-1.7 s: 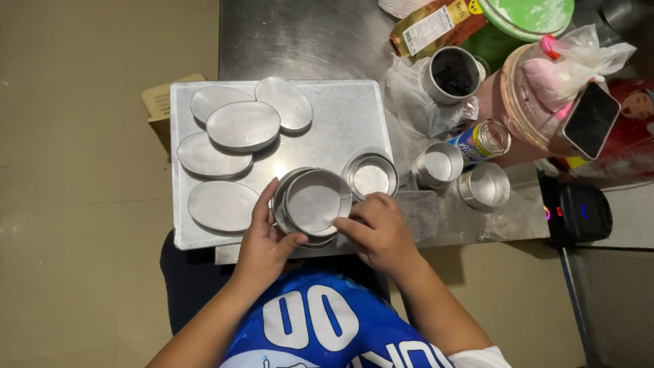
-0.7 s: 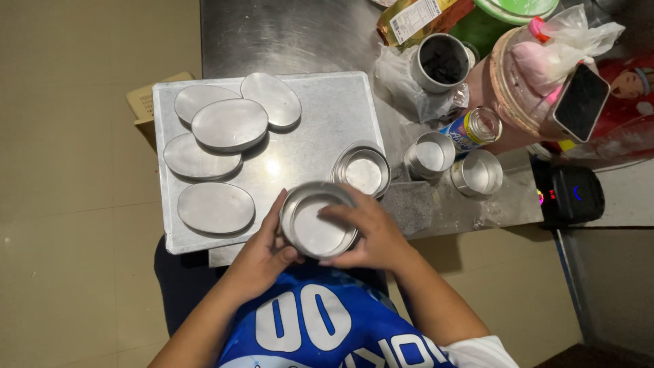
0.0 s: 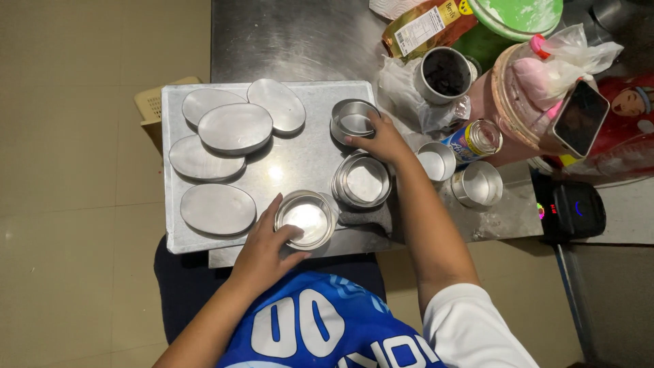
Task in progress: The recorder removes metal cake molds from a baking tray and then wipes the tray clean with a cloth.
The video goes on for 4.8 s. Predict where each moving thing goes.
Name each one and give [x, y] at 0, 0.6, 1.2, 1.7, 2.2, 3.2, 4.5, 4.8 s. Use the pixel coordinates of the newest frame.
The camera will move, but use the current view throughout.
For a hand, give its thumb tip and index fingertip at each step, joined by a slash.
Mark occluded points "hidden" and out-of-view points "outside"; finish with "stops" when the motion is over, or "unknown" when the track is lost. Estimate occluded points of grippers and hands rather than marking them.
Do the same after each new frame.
nested round metal molds: [355, 122] [347, 129] [347, 129] [342, 98] [342, 54] [346, 61] stops
nested round metal molds: [306, 220] [301, 193] [273, 213] [273, 216] [273, 214] [345, 35] [365, 35] [365, 35]
nested round metal molds: [362, 181] [365, 181] [358, 114] [343, 85] [339, 40] hidden [353, 54] [353, 54]
small round metal mold: [436, 162] [436, 162] [436, 162] [436, 162] [436, 162] hidden [456, 148] [348, 175]
left hand: [308, 257]/[299, 235] [302, 233]/[294, 223] [281, 252]/[270, 244] [285, 255]/[273, 246] [287, 250]/[273, 242] [223, 245]/[207, 222] [248, 239]/[219, 203] [249, 239]/[219, 203]
right hand: [347, 144]/[368, 111] [382, 181]/[384, 164] [373, 124]/[392, 115] [365, 91]/[361, 107] [366, 60]/[352, 72] [364, 52]/[366, 44] [433, 174]/[437, 168] [347, 202]/[351, 194]

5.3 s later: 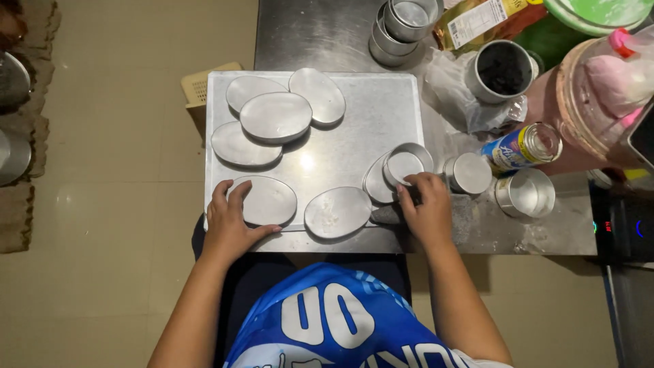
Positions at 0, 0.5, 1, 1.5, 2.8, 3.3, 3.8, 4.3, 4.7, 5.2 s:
small round metal mold: [408, 167] [408, 164] [413, 166] [414, 155] [345, 187] [372, 88] [339, 27] stops
oval metal mold: [276, 117] [276, 117] [276, 117] [278, 107] [339, 182] [371, 93] [336, 36] stops
oval metal mold: [318, 96] [318, 96] [318, 96] [318, 96] [318, 96] [318, 96] [318, 96] [329, 109] [350, 205] [319, 190]
left hand: [280, 231]/[245, 184] [282, 221]/[257, 181] [282, 173]/[271, 140] [292, 127]/[282, 94] [293, 179]/[344, 182] [263, 211]/[232, 177] [268, 221]/[236, 182] [289, 212]/[252, 171] [329, 208]/[332, 196] [283, 188]/[303, 187]
right hand: [399, 187]/[409, 179] [397, 188]/[406, 180] [398, 192]/[409, 176] [405, 193]/[406, 186] [355, 231]/[356, 217] [371, 120]/[376, 111] [328, 107]/[339, 64] [325, 135]/[342, 103] [400, 191]/[389, 182] [447, 170]/[477, 145]

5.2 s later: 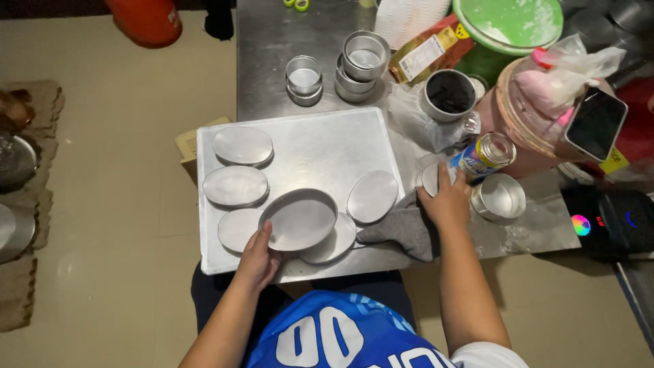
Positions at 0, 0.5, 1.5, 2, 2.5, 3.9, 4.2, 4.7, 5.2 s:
small round metal mold: [435, 181] [345, 214] [307, 159] [309, 70] [297, 75] stops
oval metal mold: [298, 220] [307, 219] [297, 162] [309, 71] [298, 81] stops
oval metal mold: [249, 231] [249, 231] [249, 231] [249, 231] [243, 235] [305, 229] [311, 232] stops
oval metal mold: [372, 196] [372, 196] [372, 196] [368, 201] [364, 206] [311, 235] [315, 236] [314, 240] [318, 234]
left hand: [264, 221]/[285, 219] [285, 220]/[283, 208] [243, 223]/[243, 203] [228, 247]/[225, 230] [267, 268]/[250, 215] [321, 256]/[301, 210] [328, 262]/[300, 214] [318, 268]/[279, 220] [320, 274]/[283, 215]
right hand: [419, 189]/[441, 163] [373, 193]/[354, 196] [333, 147]/[327, 142] [329, 82]/[324, 92] [369, 225]/[354, 176] [337, 264]/[340, 194] [335, 233]/[334, 207] [332, 232]/[330, 212] [339, 233]/[341, 203]

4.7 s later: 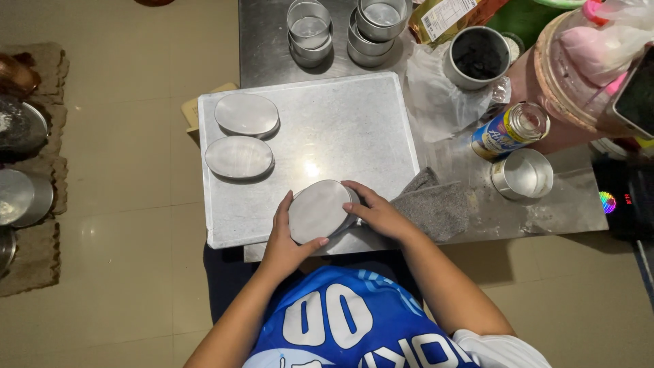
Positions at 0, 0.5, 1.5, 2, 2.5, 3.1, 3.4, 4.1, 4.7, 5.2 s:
oval metal mold: [320, 212] [324, 210] [296, 203] [295, 198] [348, 161] [335, 171] [336, 171] [341, 175] [349, 173] [351, 160]
oval metal mold: [330, 216] [333, 205] [336, 182] [336, 182] [336, 182] [336, 182] [336, 182] [336, 182] [338, 182] [338, 170]
oval metal mold: [325, 214] [329, 207] [347, 152] [332, 175] [332, 175] [332, 175] [332, 175] [332, 175] [341, 177] [341, 165]
left hand: [329, 241]/[288, 192] [331, 247]/[292, 188] [291, 225]/[291, 216] [293, 227]/[293, 222] [297, 218]/[287, 205] [293, 217]/[288, 198] stops
right hand: [344, 205]/[341, 184] [351, 206]/[353, 175] [342, 203]/[349, 183] [327, 211]/[336, 191] [368, 173]/[375, 148] [348, 162]/[347, 126] [348, 144]/[350, 138] [359, 147]/[353, 138] [358, 189]/[371, 165] [360, 176]/[360, 169]

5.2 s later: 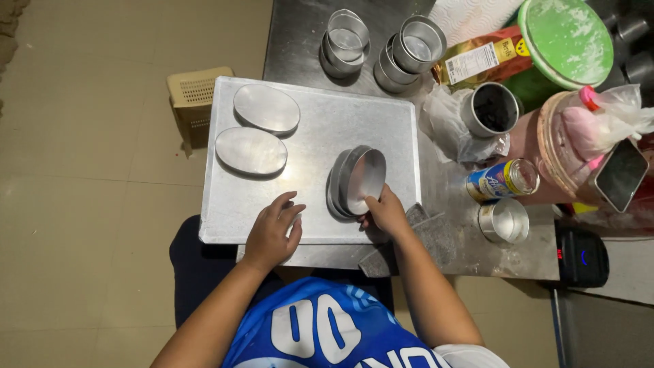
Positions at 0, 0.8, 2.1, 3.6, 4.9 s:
oval metal mold: [267, 108] [267, 108] [326, 155] [354, 242] [343, 200]
oval metal mold: [251, 151] [251, 151] [308, 197] [337, 236] [339, 204]
oval metal mold: [365, 181] [370, 22] [386, 24] stops
oval metal mold: [347, 187] [354, 35] [371, 34] stops
oval metal mold: [355, 183] [361, 29] [378, 29] stops
left hand: [299, 222]/[302, 207] [303, 226]/[306, 211] [294, 203]/[284, 177] [315, 205]/[333, 219] [303, 207]/[339, 202]
right hand: [366, 197]/[365, 190] [370, 56]/[367, 53] [323, 176]/[326, 154] [375, 210]/[377, 196] [335, 256]/[370, 211]

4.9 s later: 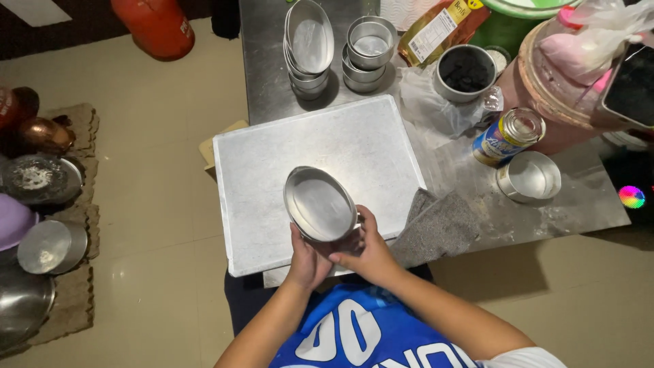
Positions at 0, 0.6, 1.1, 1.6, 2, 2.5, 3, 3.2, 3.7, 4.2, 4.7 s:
rectangular metal baking tray: [320, 183] [320, 183] [320, 183] [320, 183] [320, 183] [320, 183] [309, 181] [300, 176] [314, 194] stops
gray cloth: [437, 228] [437, 228] [437, 228] [437, 228] [437, 228] [437, 228] [426, 225] [402, 213] [332, 176] [274, 201] [322, 141]
oval metal mold: [321, 203] [335, 206] [347, 201] [399, 74] [390, 18] [380, 16] stops
oval metal mold: [319, 208] [334, 210] [346, 207] [399, 80] [390, 26] [377, 25] stops
left hand: [289, 221]/[329, 206] [312, 224]/[337, 212] [330, 222]/[343, 216] [355, 248]/[343, 215] [356, 246]/[348, 220] [353, 242]/[344, 218] [249, 211]/[235, 199] [232, 227]/[208, 219] [241, 253]/[225, 243] [256, 248]/[231, 237] [266, 245]/[236, 234]
right hand: [331, 257]/[358, 206] [337, 245]/[371, 191] [341, 238]/[364, 198] [383, 108]/[419, 80] [376, 49]/[412, 23] [403, 133]/[415, 103] [407, 240]/[438, 207] [379, 236]/[394, 204] [321, 202]/[328, 162] [282, 220]/[277, 182] [330, 145]/[348, 117]

